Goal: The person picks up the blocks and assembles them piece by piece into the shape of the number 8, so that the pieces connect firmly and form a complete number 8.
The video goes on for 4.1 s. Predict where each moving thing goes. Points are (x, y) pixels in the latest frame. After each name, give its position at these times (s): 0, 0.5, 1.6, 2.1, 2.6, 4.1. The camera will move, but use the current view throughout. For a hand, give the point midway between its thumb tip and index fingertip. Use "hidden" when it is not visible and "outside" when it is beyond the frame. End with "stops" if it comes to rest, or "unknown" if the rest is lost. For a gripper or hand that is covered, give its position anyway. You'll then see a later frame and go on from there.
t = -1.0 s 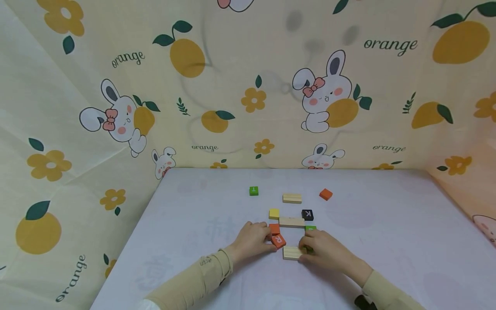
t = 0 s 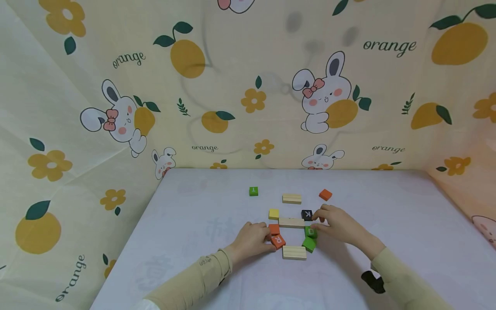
orange square block: (325, 195) (325, 195) (325, 194) (324, 195) (320, 196) (305, 204)
right hand: (317, 224) (332, 198) (333, 190) (330, 191) (326, 194) (311, 202)

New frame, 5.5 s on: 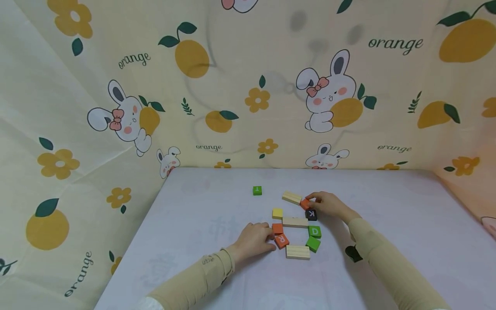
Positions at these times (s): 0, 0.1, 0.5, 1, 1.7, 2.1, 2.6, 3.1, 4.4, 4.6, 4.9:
left hand: (278, 244) (278, 244) (278, 244) (278, 244) (278, 244) (278, 244) (276, 243) (264, 211) (261, 190) (261, 191) (266, 195)

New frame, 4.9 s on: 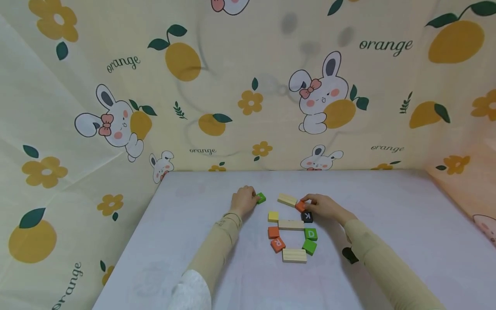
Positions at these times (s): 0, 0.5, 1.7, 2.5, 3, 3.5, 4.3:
green letter T block: (260, 198) (272, 204) (277, 206) stops
left hand: (261, 197) (272, 204) (278, 207) stops
right hand: (307, 203) (306, 203) (306, 204) (304, 199) (296, 198) stops

